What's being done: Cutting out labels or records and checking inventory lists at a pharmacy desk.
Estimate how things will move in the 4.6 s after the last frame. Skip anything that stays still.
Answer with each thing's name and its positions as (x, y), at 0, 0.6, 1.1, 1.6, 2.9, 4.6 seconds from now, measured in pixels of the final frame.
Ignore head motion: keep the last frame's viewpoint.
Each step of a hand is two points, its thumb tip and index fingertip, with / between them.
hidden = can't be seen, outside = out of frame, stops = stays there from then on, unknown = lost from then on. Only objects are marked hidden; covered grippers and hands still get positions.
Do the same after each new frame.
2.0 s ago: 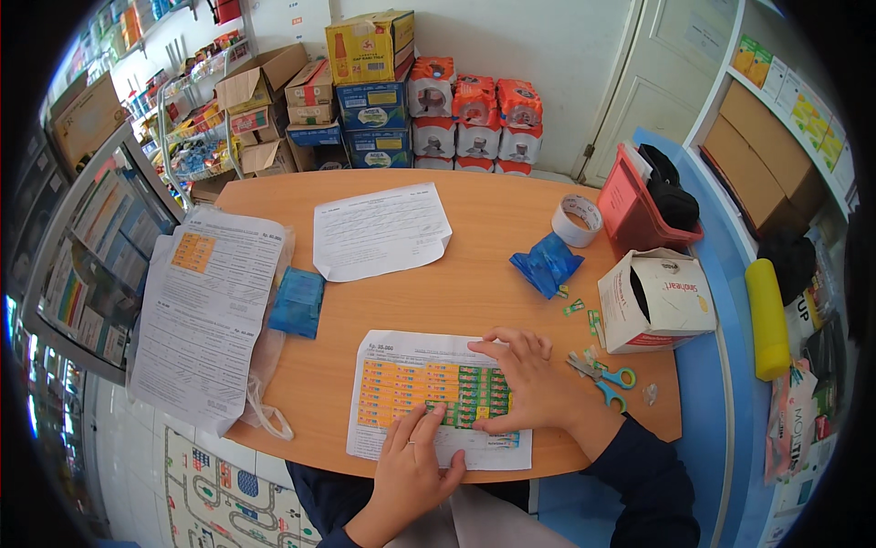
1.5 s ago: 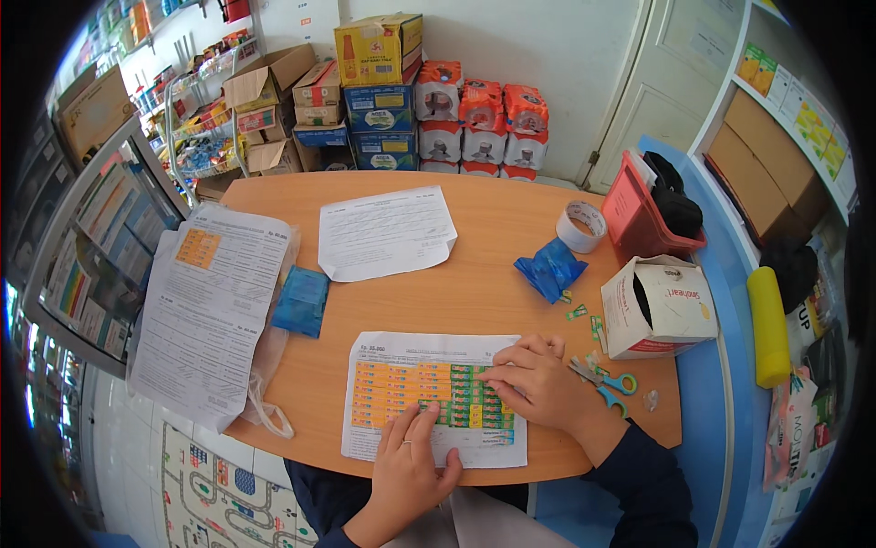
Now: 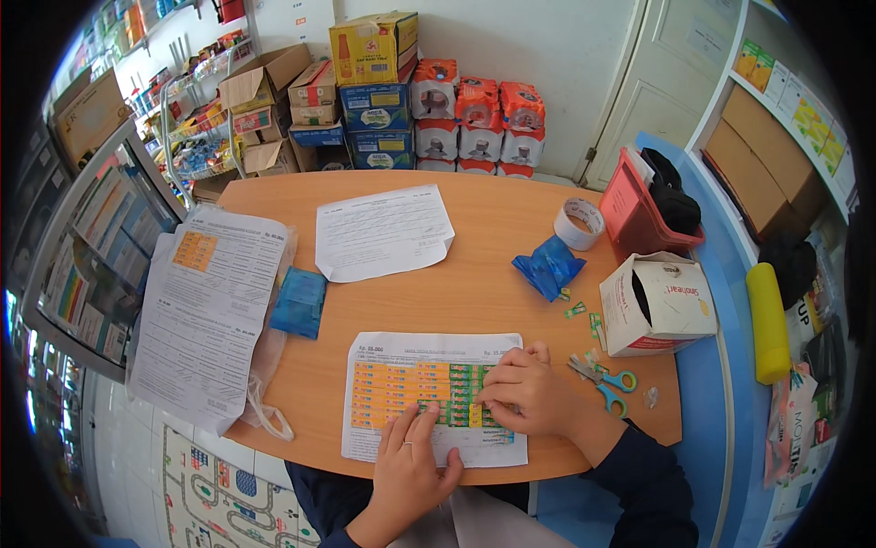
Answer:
right hand: (493, 405)/(485, 403) (489, 420)/(486, 416) (504, 403)/(501, 401) (511, 380)/(510, 383) (514, 400)/(511, 399) (508, 427)/(511, 428)

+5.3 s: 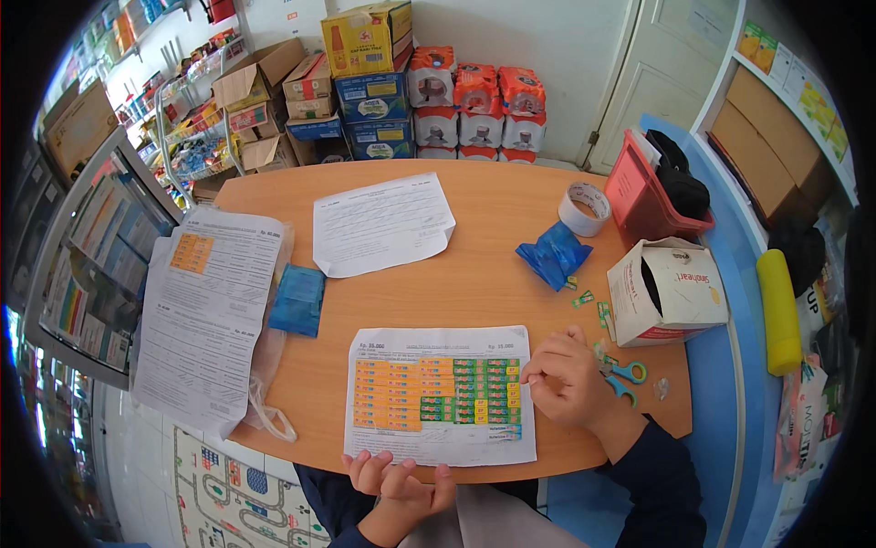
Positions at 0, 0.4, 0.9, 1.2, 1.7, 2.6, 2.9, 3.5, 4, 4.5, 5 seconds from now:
left hand: (438, 470)/(408, 466) (440, 469)/(415, 465) (441, 468)/(418, 462) (452, 471)/(444, 458) (457, 468)/(449, 459) (452, 457)/(447, 456) (453, 457)/(447, 457) (450, 457)/(441, 463) stops
right hand: (538, 377)/(532, 383) (533, 380)/(532, 383) (530, 392)/(528, 395) (529, 403)/(526, 404) (518, 433)/(512, 435) (525, 398)/(523, 395) (532, 367)/(521, 350) (528, 372)/(517, 370) (523, 373)/(514, 369) (529, 375)/(515, 371) (526, 379)/(518, 382)

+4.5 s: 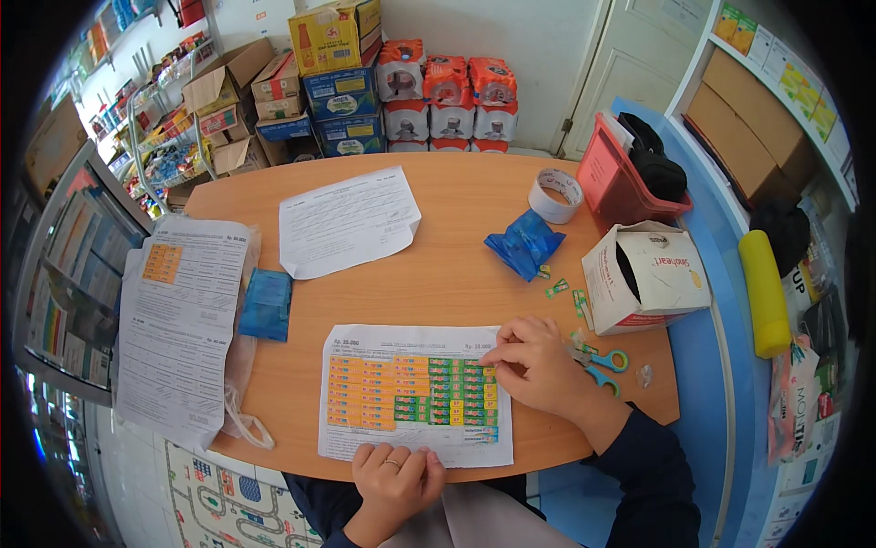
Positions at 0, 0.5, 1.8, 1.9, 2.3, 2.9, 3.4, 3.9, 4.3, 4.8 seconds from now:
right hand: (504, 369)/(489, 366) (500, 374)/(493, 376) (503, 394)/(493, 400) (502, 397)/(494, 402) (500, 405)/(498, 411) (499, 414)/(497, 421) (497, 421)/(495, 426) (497, 423)/(498, 427) (496, 418)/(495, 422) (496, 418)/(492, 422)

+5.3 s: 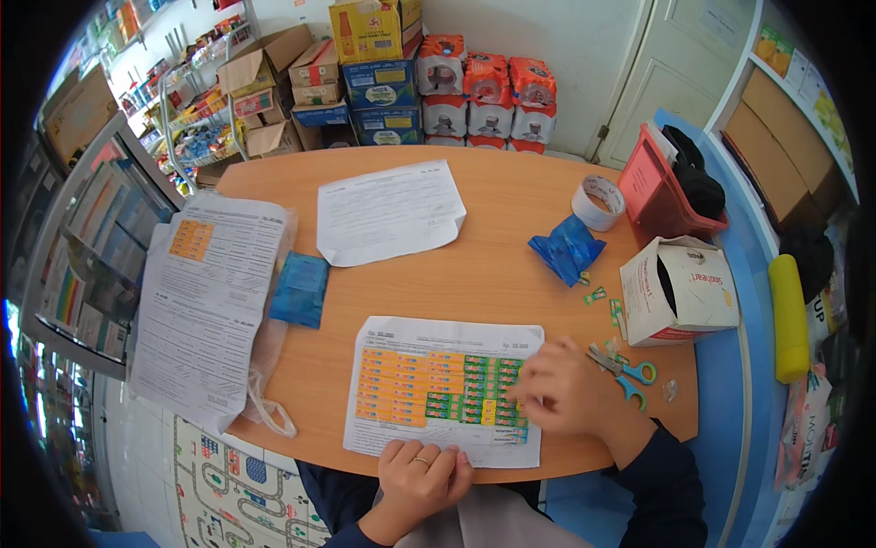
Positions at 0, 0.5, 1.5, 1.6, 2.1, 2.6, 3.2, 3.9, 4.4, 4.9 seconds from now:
paper form with orange and green labels: (446, 390) (446, 389) (437, 410) (438, 413) (438, 418) (438, 403) (447, 390) (438, 410) (441, 404) (440, 403)
right hand: (529, 410)/(521, 412) (539, 365)/(525, 348) (530, 400)/(531, 404) (532, 404)/(529, 406) (533, 413)/(530, 415) (530, 401)/(532, 403) (519, 371)/(522, 369) (531, 410)/(523, 408) (534, 403)/(524, 401) (535, 399)/(526, 397)

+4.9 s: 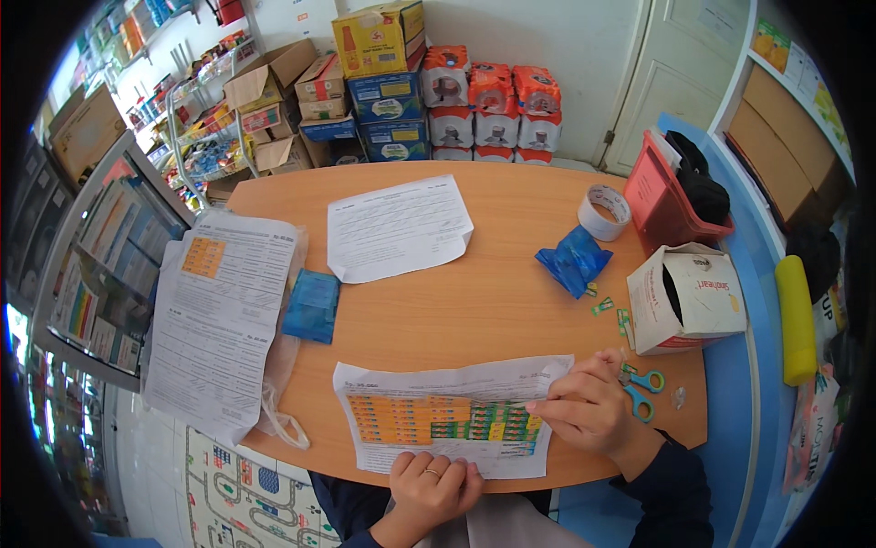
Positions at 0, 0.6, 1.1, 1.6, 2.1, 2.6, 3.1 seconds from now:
left hand: (468, 464)/(457, 471) (468, 464)/(460, 471) (377, 417)/(378, 380) (376, 417)/(377, 387) (377, 421)/(377, 397) (373, 438)/(374, 402) (377, 436)/(375, 388)
right hand: (543, 413)/(534, 412) (535, 386)/(524, 375) stops

